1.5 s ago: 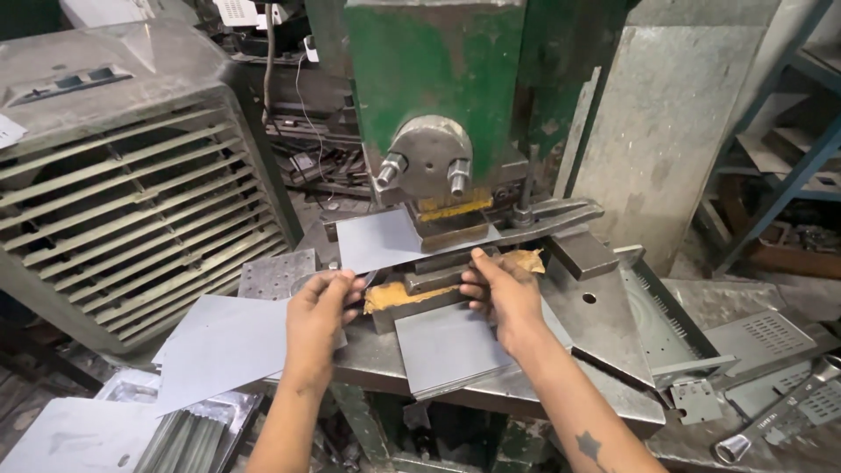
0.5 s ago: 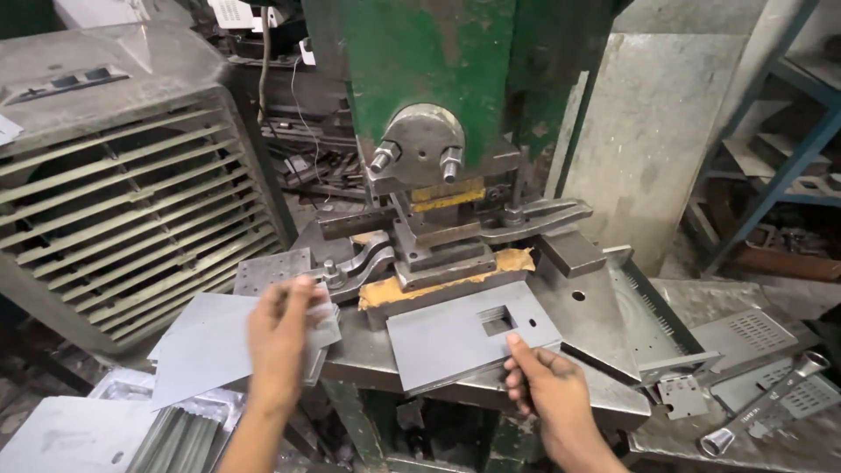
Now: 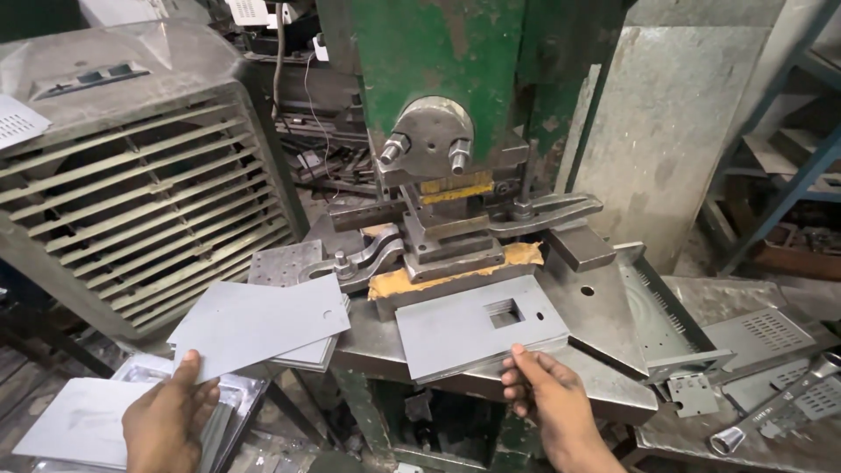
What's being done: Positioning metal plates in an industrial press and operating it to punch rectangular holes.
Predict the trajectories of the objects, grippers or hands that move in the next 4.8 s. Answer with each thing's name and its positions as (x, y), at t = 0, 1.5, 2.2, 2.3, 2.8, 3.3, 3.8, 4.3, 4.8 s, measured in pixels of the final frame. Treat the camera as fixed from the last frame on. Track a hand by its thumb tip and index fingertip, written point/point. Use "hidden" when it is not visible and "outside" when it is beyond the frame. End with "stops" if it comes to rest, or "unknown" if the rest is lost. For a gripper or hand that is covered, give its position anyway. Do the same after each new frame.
grey metal plate: (260, 325) (400, 244) (409, 246) (409, 245) (407, 246) (407, 243) (408, 240) (463, 292) (477, 328)
grey metal plate: hidden (245, 339) (245, 339) (245, 339) (245, 339) (245, 339) (245, 339) (245, 339) (267, 327)
left hand: (192, 358)/(195, 374) (351, 283)/(342, 270) (359, 303)/(346, 266) (358, 301)/(348, 266) (356, 301)/(346, 268) (356, 299)/(347, 266) (352, 297)/(346, 264) (335, 293)/(337, 279) (244, 321)/(218, 303)
right hand: (518, 351)/(509, 366) (444, 256)/(445, 272) (455, 254)/(454, 269) (458, 255)/(453, 269) (458, 255)/(452, 269) (459, 254)/(453, 268) (461, 250)/(456, 265) (510, 310)/(504, 313) (530, 344)/(528, 366)

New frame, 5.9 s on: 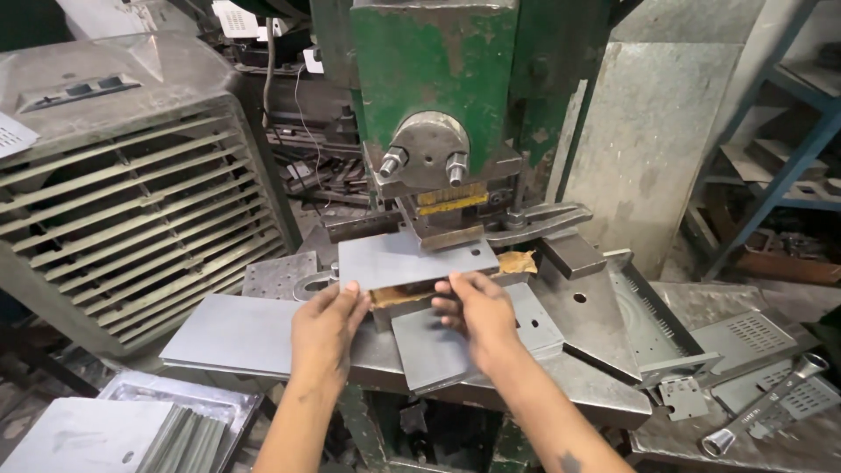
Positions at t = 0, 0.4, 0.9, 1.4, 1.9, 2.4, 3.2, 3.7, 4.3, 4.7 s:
grey metal plate: (415, 259) (399, 247) (408, 251) (405, 249) (406, 247) (407, 246) (479, 322) (491, 333) (462, 336) (462, 336)
grey metal plate: (243, 334) (243, 334) (243, 334) (243, 334) (243, 334) (243, 334) (243, 334) (243, 334) (249, 346) (253, 348)
left hand: (349, 285)/(354, 286) (356, 303)/(330, 271) (353, 318)/(343, 275) (351, 314)/(342, 274) (352, 314)/(343, 274) (352, 315)/(342, 272) (332, 304)/(333, 287) (236, 306)/(203, 291) (152, 368)/(144, 371) (142, 381)/(163, 393)
right hand: (458, 275)/(452, 279) (449, 260)/(449, 275) (455, 260)/(453, 274) (454, 260)/(452, 275) (454, 260)/(451, 274) (455, 262)/(454, 276) (528, 347)/(519, 353) (525, 352)/(521, 373) (492, 365)/(485, 388) (497, 370)/(489, 392)

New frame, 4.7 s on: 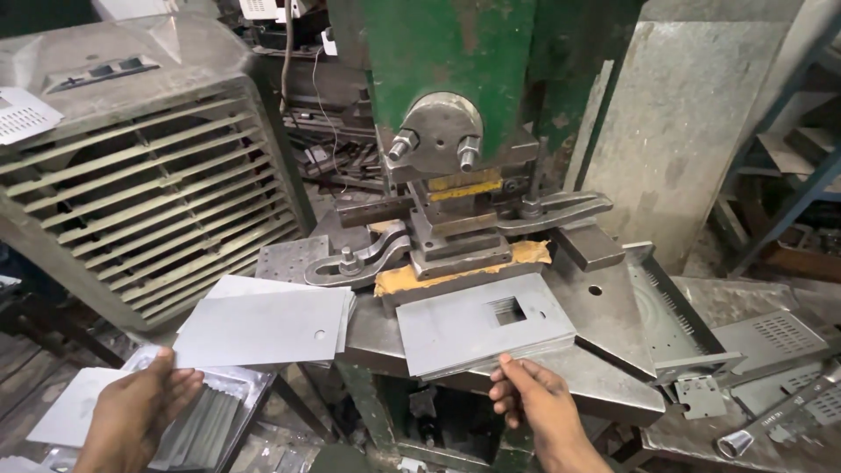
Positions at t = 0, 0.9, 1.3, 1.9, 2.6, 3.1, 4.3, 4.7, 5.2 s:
grey metal plate: (263, 327) (423, 268) (408, 233) (416, 228) (420, 229) (417, 228) (417, 231) (450, 267) (481, 327)
left hand: (159, 355)/(179, 367) (333, 294)/(354, 300) (348, 280)/(343, 263) (359, 306)/(348, 259) (371, 306)/(344, 252) (372, 307)/(352, 258) (370, 306)/(352, 258) (349, 306)/(355, 281) (324, 288)/(321, 269)
right hand: (506, 358)/(498, 380) (469, 289)/(461, 298) (456, 247)/(455, 262) (462, 247)/(462, 264) (468, 245)/(467, 264) (468, 246)/(468, 264) (475, 245)/(470, 249) (509, 287)/(508, 289) (526, 343)/(529, 367)

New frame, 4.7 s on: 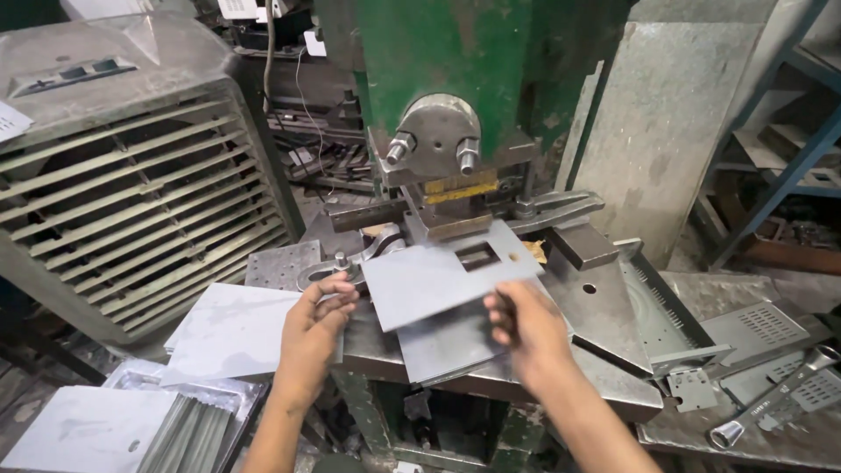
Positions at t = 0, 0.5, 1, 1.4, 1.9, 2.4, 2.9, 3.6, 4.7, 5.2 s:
grey metal plate: (449, 273) (481, 332) (472, 335) stops
grey metal plate: (242, 334) (242, 334) (255, 327) (310, 303) (420, 262) (404, 239) (410, 240) (410, 239) (407, 232) (420, 245)
left hand: (343, 311)/(348, 286) (317, 294)/(313, 274) (178, 353)/(178, 369) (206, 311)/(216, 315) (347, 286)/(361, 286) (359, 288)/(342, 265) (354, 305)/(343, 265) (352, 315)/(344, 264) (354, 316)/(342, 257) (350, 319)/(356, 274)
right hand: (503, 288)/(503, 289) (522, 343)/(524, 367) (528, 344)/(522, 364) (520, 346)/(512, 363) (473, 268)/(470, 274) (460, 246)/(459, 265) (465, 246)/(464, 264) (465, 247)/(463, 264) (465, 242)/(464, 264) (476, 246)/(471, 251)

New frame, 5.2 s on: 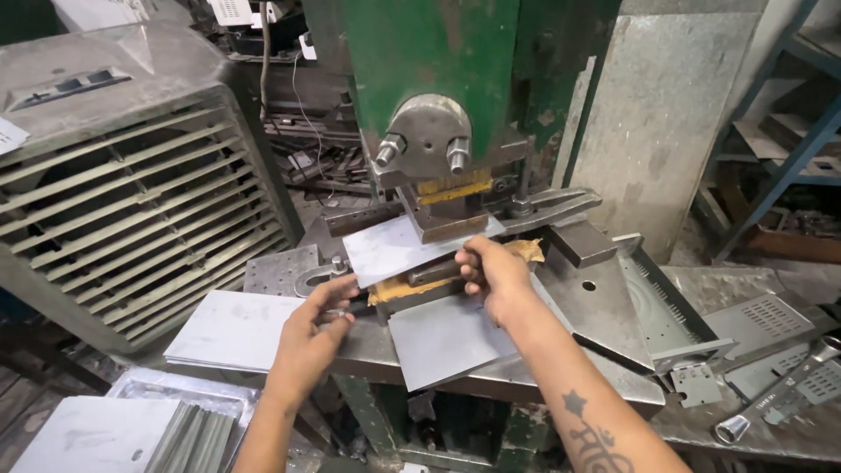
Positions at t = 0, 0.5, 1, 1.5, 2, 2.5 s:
grey metal plate: (414, 246) (476, 327) (474, 326) (471, 324) (457, 332) (438, 349)
left hand: (347, 322)/(350, 277) (352, 318)/(357, 294) (312, 295)/(312, 280) (395, 350)/(393, 347) (382, 346)/(386, 352) (376, 341)/(388, 351)
right hand: (471, 245)/(467, 250) (532, 344)/(525, 349) (518, 346)/(519, 373) (572, 327)/(578, 304) (554, 352)/(550, 322) (545, 324)/(544, 299)

